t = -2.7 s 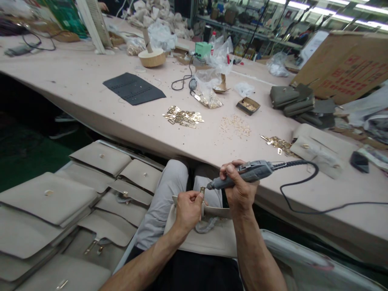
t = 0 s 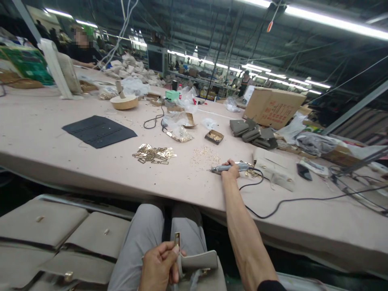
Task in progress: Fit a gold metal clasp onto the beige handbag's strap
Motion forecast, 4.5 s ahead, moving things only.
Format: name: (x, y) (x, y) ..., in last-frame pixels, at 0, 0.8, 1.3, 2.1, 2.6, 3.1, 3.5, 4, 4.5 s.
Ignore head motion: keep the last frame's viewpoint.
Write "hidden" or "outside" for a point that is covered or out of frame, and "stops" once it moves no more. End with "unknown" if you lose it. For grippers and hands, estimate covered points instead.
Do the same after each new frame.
grey electric screwdriver: (230, 168) hidden hidden (228, 168) (229, 168) (230, 168) (230, 168) (230, 168) (237, 184)
beige handbag: (194, 273) hidden hidden (196, 269) (199, 269) (199, 266) (199, 266) (199, 268) outside

